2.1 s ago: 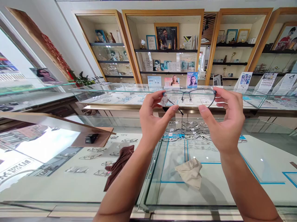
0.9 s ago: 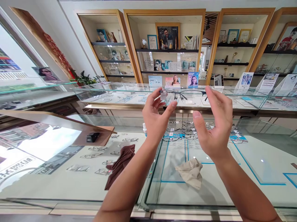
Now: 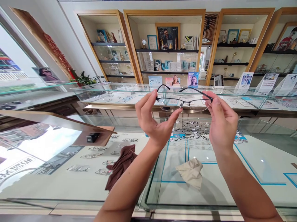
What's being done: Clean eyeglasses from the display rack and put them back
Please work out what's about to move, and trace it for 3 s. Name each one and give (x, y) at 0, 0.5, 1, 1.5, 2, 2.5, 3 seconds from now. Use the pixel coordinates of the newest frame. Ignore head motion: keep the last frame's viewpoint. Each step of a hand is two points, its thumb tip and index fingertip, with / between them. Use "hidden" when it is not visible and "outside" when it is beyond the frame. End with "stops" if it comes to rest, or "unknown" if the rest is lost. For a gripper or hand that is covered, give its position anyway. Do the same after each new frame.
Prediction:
black half-rim eyeglasses: (185, 102) (186, 102) (187, 102) (185, 102) (184, 101) (183, 102) (188, 116)
left hand: (181, 111)/(153, 90) (182, 107)/(160, 90) (183, 107)/(162, 93) (181, 106)/(161, 92) (180, 107)/(161, 89) (177, 103)/(162, 92) (182, 103)/(184, 109)
right hand: (215, 98)/(205, 91) (215, 96)/(202, 95) (213, 95)/(202, 97) (209, 96)/(197, 99) (211, 95)/(201, 98) (210, 97)/(199, 98) (186, 117)/(181, 103)

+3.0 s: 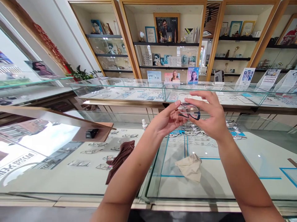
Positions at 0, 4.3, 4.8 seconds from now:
thin metal-rim eyeglasses with tag: hidden (185, 115) (182, 127)
left hand: (182, 99)/(184, 105) (158, 118)/(150, 131) (180, 126)/(176, 136)
right hand: (186, 113)/(181, 99) (187, 116)/(185, 119) (185, 129)/(180, 128)

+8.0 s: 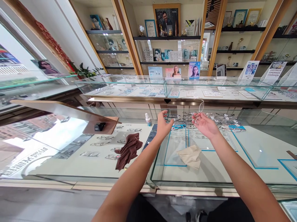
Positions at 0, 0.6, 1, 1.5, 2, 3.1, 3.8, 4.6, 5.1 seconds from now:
thin metal-rim eyeglasses with tag: (199, 113) (200, 113) (202, 111) (198, 112) (188, 118) (191, 116) (192, 116) (194, 115) (194, 115)
small white spray bottle: (148, 120) (148, 120) (150, 119) (160, 116) (171, 122) (171, 118) (149, 119) stops
left hand: (172, 119)/(167, 111) (154, 115)/(141, 110) (155, 120)/(150, 117) (161, 110)/(163, 115) (169, 112)/(172, 128) (173, 115)/(173, 122) (153, 122)/(150, 119) (190, 145)/(188, 144) (193, 155)/(190, 150)
right hand: (199, 113)/(200, 115) (201, 113)/(202, 115) (203, 114)/(203, 115) (197, 117)/(197, 117) (185, 123)/(187, 125) (190, 119)/(191, 121) (190, 119)/(191, 120) (192, 117)/(194, 118) (192, 117)/(194, 118)

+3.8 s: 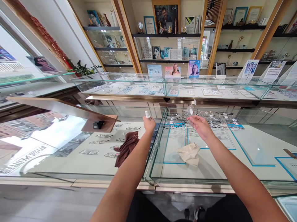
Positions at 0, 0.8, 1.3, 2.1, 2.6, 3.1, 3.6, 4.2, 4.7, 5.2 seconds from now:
beige cleaning cloth: (189, 154) (189, 154) (192, 154) (182, 130) (182, 127) (183, 128) (188, 130) (187, 134) (186, 133) (188, 130)
left hand: (152, 120)/(149, 117) (189, 143)/(187, 142) (192, 152)/(189, 148) (178, 117)/(179, 120) (179, 117)/(178, 119) (181, 117)/(179, 121) (182, 120)/(182, 126) (189, 126)/(187, 129) (190, 127)/(189, 132) (195, 132)/(191, 128)

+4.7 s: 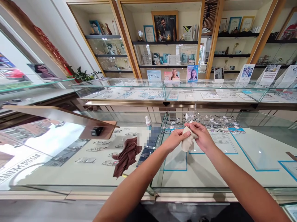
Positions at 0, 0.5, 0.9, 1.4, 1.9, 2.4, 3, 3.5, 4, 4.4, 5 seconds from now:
thin metal-rim eyeglasses with tag: (189, 121) (190, 123) (189, 124) (188, 125) (190, 126) (189, 126) (189, 125) (192, 122) (185, 123) (182, 125) (183, 126)
beige cleaning cloth: (187, 139) (189, 136) (187, 138) (185, 137) (189, 137) (185, 138) (184, 136) (190, 136) (179, 130) (179, 131) (180, 129)
left hand: (191, 132)/(190, 137) (196, 137)/(192, 133) (194, 131)/(191, 132) (188, 127)/(188, 134) (193, 133)/(191, 136) (187, 127)/(190, 136) (191, 129)/(190, 132) (189, 128)/(190, 135) (174, 117)/(180, 122) (179, 119)/(185, 124) (186, 126)/(184, 125)
right hand: (190, 125)/(189, 126) (191, 124)/(191, 126) (189, 126)/(190, 128) (189, 126)/(189, 131) (190, 124)/(191, 128) (188, 125)/(187, 129) (188, 126)/(188, 129) (191, 123)/(192, 125) (189, 126)/(189, 129) (184, 130)/(185, 134) (185, 129)/(186, 132)

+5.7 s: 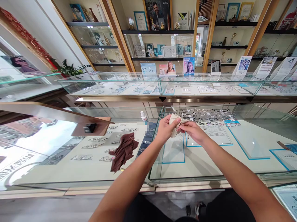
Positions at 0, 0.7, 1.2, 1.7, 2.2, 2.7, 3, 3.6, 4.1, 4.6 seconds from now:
thin metal-rim eyeglasses with tag: (179, 123) (180, 125) (183, 123) (179, 124) (191, 116) (186, 118) (187, 117) (178, 120) (195, 114) (194, 113)
beige cleaning cloth: (175, 124) (176, 124) (179, 121) (175, 124) (181, 128) (183, 132) (183, 133) (179, 122) (181, 127) (189, 162)
left hand: (182, 118)/(178, 122) (183, 120)/(178, 123) (183, 121)/(181, 120) (174, 114)/(175, 125) (177, 114)/(183, 122) (185, 122)/(187, 128) (187, 122)/(187, 128) (173, 115)/(178, 115) (174, 114)/(178, 118) (191, 133)/(190, 137)
right hand: (179, 126)/(179, 128) (178, 128)/(177, 129) (183, 122)/(183, 126) (176, 128)/(177, 130) (191, 113)/(190, 116) (184, 118)/(183, 120) (186, 117)/(186, 119) (184, 126)/(182, 128) (191, 115)/(189, 119) (195, 114)/(197, 118)

